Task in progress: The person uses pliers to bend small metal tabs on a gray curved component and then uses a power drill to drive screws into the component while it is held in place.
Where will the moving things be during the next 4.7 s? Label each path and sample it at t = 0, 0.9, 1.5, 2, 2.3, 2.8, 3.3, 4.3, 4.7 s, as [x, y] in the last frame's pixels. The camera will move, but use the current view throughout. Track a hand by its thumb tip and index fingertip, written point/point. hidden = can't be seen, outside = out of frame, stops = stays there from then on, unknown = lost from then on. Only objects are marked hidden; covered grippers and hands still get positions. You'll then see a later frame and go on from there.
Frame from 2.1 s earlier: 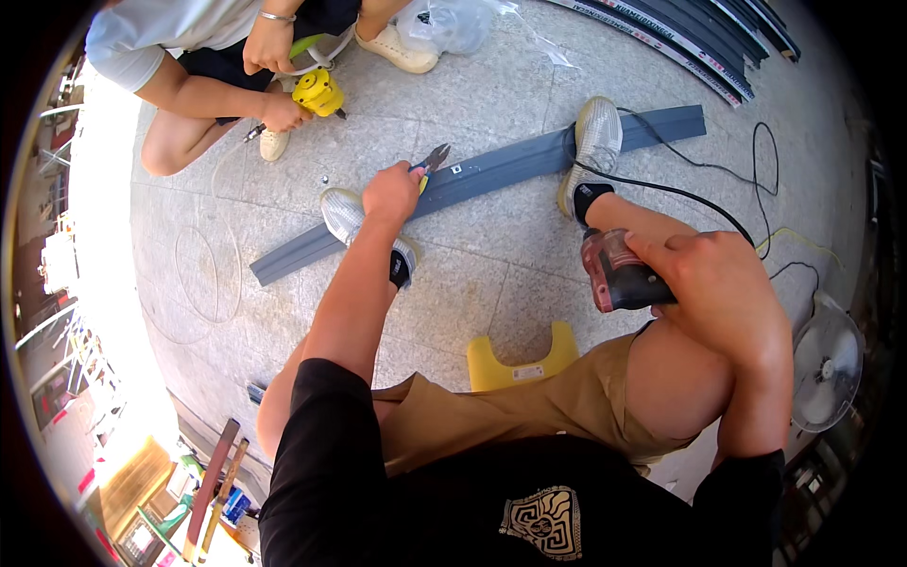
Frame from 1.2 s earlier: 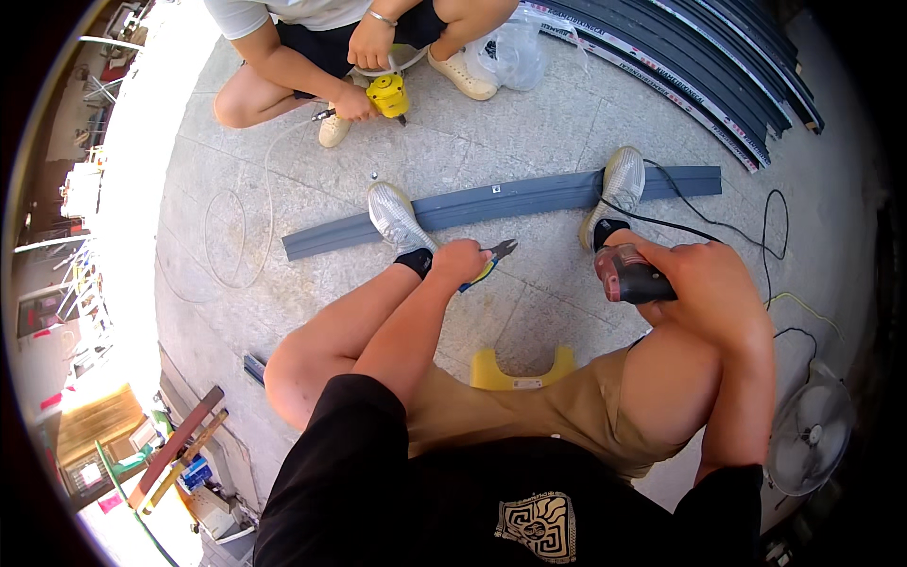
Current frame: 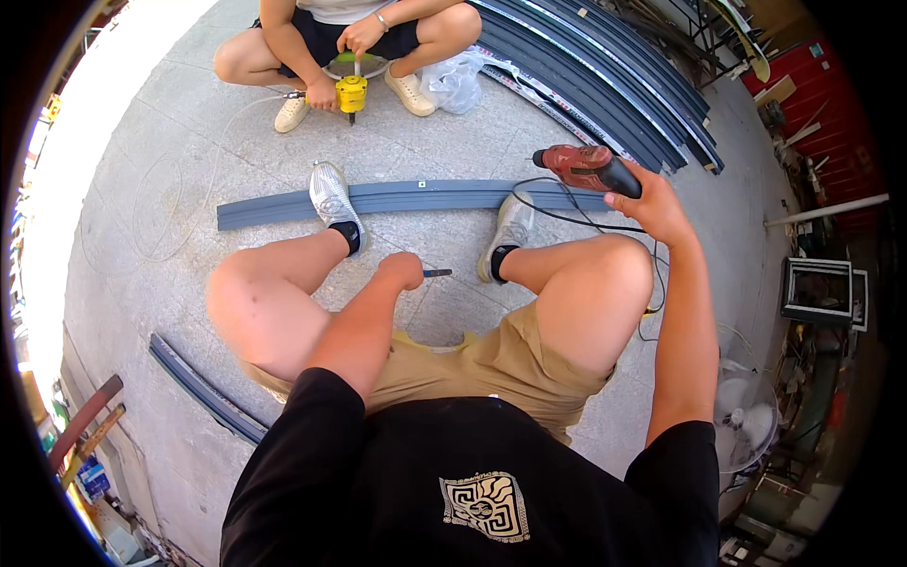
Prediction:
blue and yellow pliers: [428, 274] [373, 291] [376, 303] [378, 314] [398, 309] [406, 198] [407, 184] [412, 167] [409, 168]
red corded power drill: [587, 167] [601, 359] [579, 367] [588, 356] [588, 356] [588, 356] hidden hidden hidden
small square metal tab: hidden hidden hidden hidden hidden [632, 172] [479, 99] [467, 119] [460, 126]
left hand: [411, 276]/[410, 276] [372, 295]/[361, 293] [383, 300]/[378, 297] [380, 314]/[372, 310] [396, 310]/[385, 310] [409, 210]/[396, 213] [405, 190]/[402, 205] [408, 179]/[388, 195] [409, 170]/[407, 200]
right hand: [607, 199]/[615, 160] [596, 376]/[585, 365] [565, 381]/[552, 382] [543, 336]/[541, 331] [540, 327]/[543, 322] [635, 176]/[632, 171] [491, 111]/[480, 103] [469, 120]/[457, 112] [466, 125]/[452, 118]

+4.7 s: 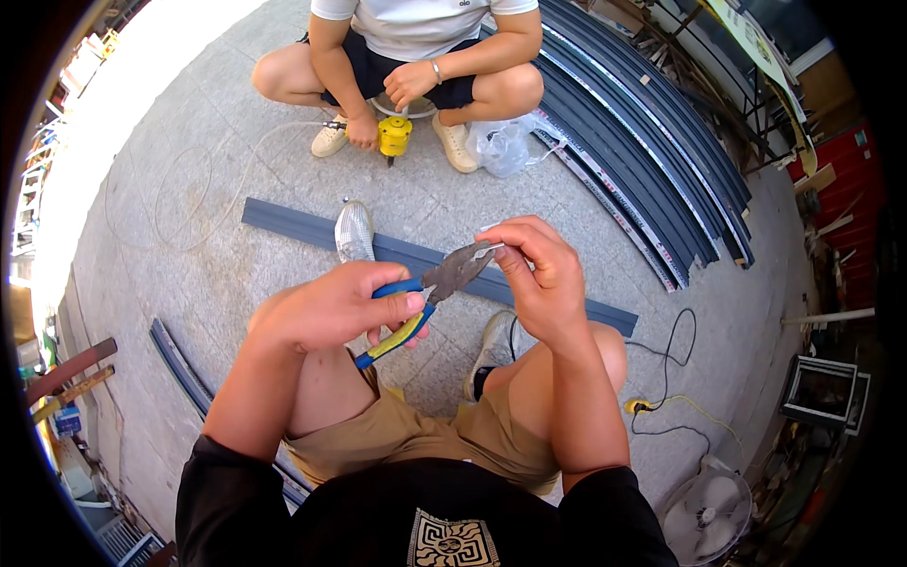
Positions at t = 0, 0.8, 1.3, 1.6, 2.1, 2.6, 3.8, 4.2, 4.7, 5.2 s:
blue and yellow pliers: [427, 288] [429, 294] [431, 296] [430, 296] [431, 291] [437, 296] [452, 255] [421, 248] [404, 272] [366, 235]
small square metal tab: [490, 248] [496, 256] [498, 260] [494, 260] [496, 256] [501, 259] [505, 215] [468, 241] [445, 263] [404, 240]
left hand: [426, 297]/[419, 317] [432, 297]/[421, 320] [437, 299]/[427, 321] [436, 299]/[426, 321] [439, 296]/[427, 318] [447, 325]/[429, 316] [442, 308]/[432, 242] [384, 268]/[396, 244] [377, 272]/[384, 265] [326, 228]/[338, 218]
right hand: [498, 244]/[485, 236] [502, 252]/[482, 240] [506, 261]/[486, 239] [504, 256]/[484, 242] [509, 254]/[488, 239] [512, 255]/[494, 244] [450, 255]/[437, 275] [468, 308]/[486, 308] [490, 363]/[509, 353] [470, 356]/[481, 336]

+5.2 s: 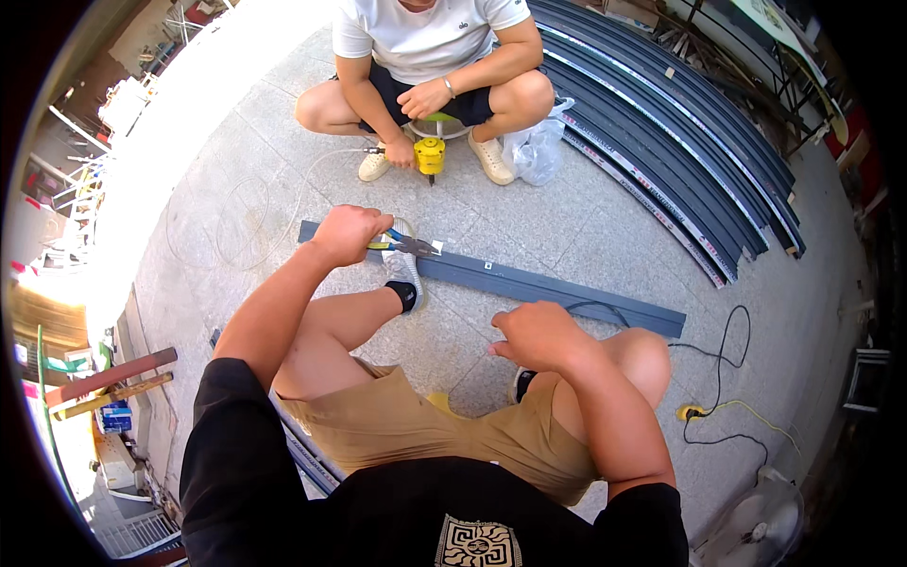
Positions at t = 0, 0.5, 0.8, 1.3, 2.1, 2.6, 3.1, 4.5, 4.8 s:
blue and yellow pliers: [401, 244] [359, 236] [369, 239] [377, 221] [375, 228] [370, 236] [369, 250] [357, 234] [371, 248]
small square metal tab: [437, 247] [394, 223] [405, 228] [414, 210] [411, 217] [407, 225] [404, 241] [396, 219] [412, 234]
left hand: [365, 239]/[375, 229] [333, 255]/[339, 240] [342, 257]/[347, 242] [352, 247]/[356, 227] [351, 257]/[349, 234] [349, 266]/[345, 244] [348, 279]/[349, 257] [344, 269]/[338, 245] [356, 274]/[349, 252]
right hand: [495, 348]/[508, 330] [497, 345]/[503, 319] [505, 341]/[511, 313] [509, 389]/[516, 359] [434, 422]/[433, 384] [427, 430]/[428, 397] [424, 423]/[431, 396] [517, 295]/[526, 282] [533, 288]/[532, 278]

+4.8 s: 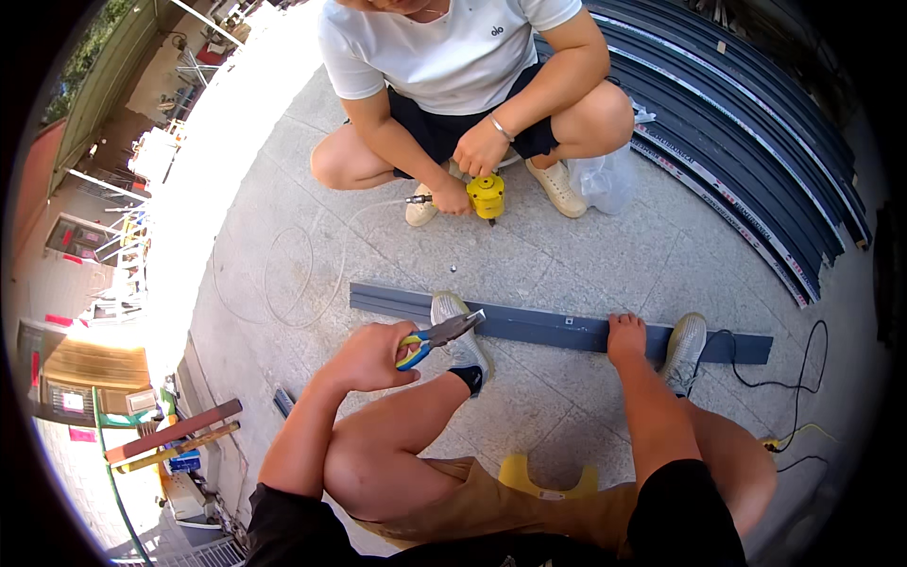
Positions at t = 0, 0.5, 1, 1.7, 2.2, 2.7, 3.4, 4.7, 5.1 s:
blue and yellow pliers: [429, 339] [434, 340] [437, 342] [458, 337] [448, 338] [442, 342] [443, 345] [461, 343] [460, 345]
small square metal tab: [478, 316] [483, 318] [484, 321] [505, 323] [495, 320] [488, 324] [490, 329] [503, 334] [498, 336]
left hand: [415, 374]/[403, 348] [419, 375]/[409, 347] [420, 376]/[410, 346] [430, 370]/[428, 340] [426, 379]/[419, 348] [420, 385]/[411, 352] [418, 383]/[411, 354] [433, 376]/[431, 348] [432, 379]/[428, 356]
right hand: [615, 328]/[614, 315] [613, 316]/[612, 313] [619, 321]/[614, 317] [638, 330]/[641, 321] [575, 433]/[543, 411] unknown

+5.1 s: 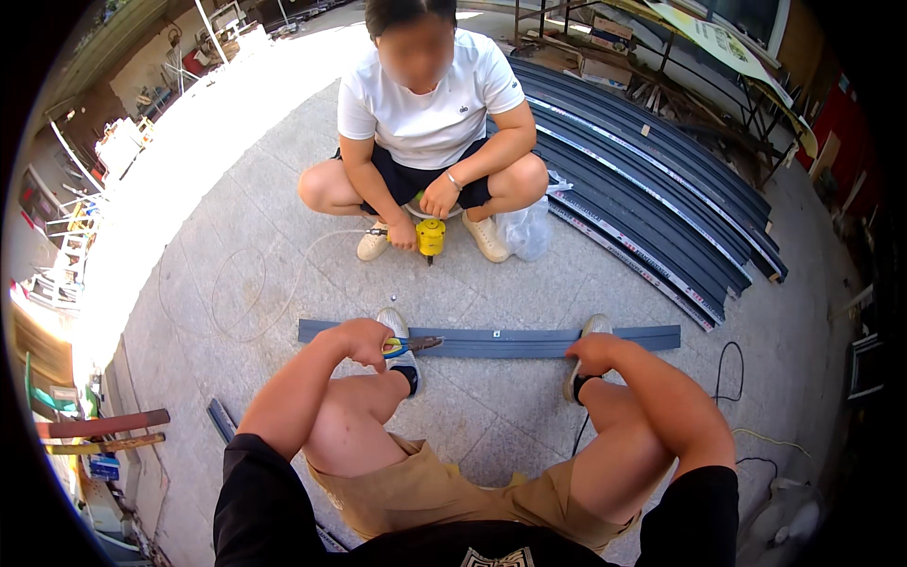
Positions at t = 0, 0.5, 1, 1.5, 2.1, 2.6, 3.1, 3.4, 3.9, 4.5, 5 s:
blue and yellow pliers: [407, 344] [405, 344] [400, 348] [397, 341] [393, 344] [398, 348] [423, 349] [436, 353] [461, 383] [453, 400] [458, 408]
small square metal tab: [438, 339] [438, 340] [433, 343] [430, 337] [428, 338] [433, 342] [462, 343] [475, 349] [491, 381] [481, 390] [483, 398]
left hand: [382, 372]/[379, 353] [382, 371]/[378, 354] [376, 373]/[375, 356] [369, 370]/[367, 350] [367, 373]/[367, 353] [373, 375]/[374, 356] [392, 372]/[390, 349] [412, 369]/[413, 347] [441, 403]/[440, 382] [439, 419]/[437, 399] [443, 424]/[442, 405]
right hand: [583, 370]/[569, 354] [576, 370]/[570, 351] [577, 371]/[571, 349] [561, 360]/[541, 343] [521, 402]/[520, 374] [520, 406]/[522, 392] [660, 349]/[669, 341] [652, 434]/[650, 441] [570, 512]/[562, 519] [570, 512]/[562, 518] [587, 499]/[580, 503]

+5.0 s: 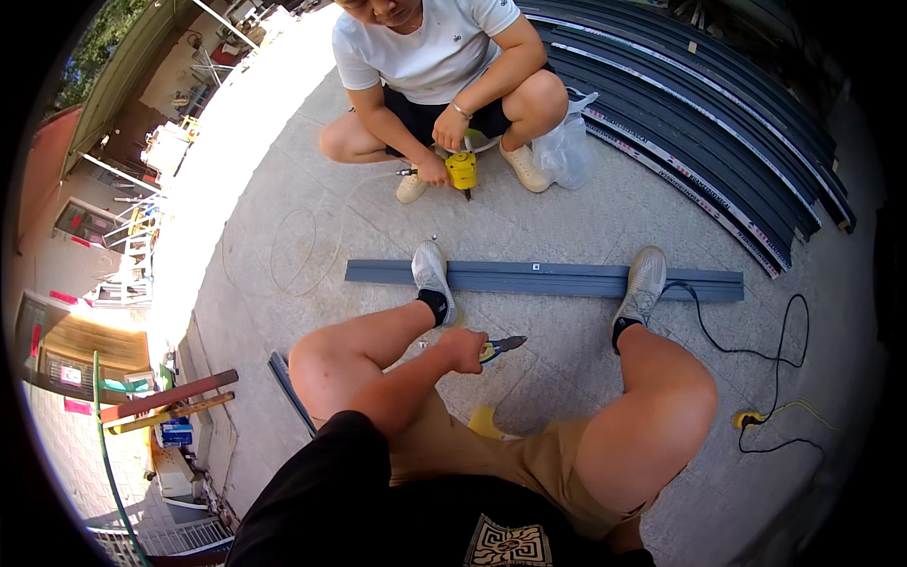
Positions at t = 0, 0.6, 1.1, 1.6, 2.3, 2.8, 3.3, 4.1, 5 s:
blue and yellow pliers: [496, 347] [502, 334] [510, 340] [506, 325] [511, 302] [510, 298] [509, 297] [513, 299] [506, 294]
red corded power drill: hidden [831, 415] [880, 258] [686, 169] [630, 294] [611, 297] [614, 301] [606, 302] [618, 300]
small square metal tab: [523, 337] [527, 322] [530, 330] [528, 315] [540, 297] stops
left hand: [479, 364]/[480, 344] [485, 354]/[487, 337] [487, 359]/[492, 343] [484, 342]/[488, 328] [492, 310]/[502, 293] [489, 296]/[503, 286] [490, 295]/[503, 286] [495, 294]/[505, 287] [488, 297]/[497, 285]
right hand: [630, 459]/[622, 462] [792, 440]/[788, 419] [856, 330]/[838, 282] [730, 217]/[709, 211] [627, 308]/[622, 317] [604, 310]/[605, 319] [605, 312]/[607, 321] [594, 313]/[596, 325] [612, 309]/[607, 324]

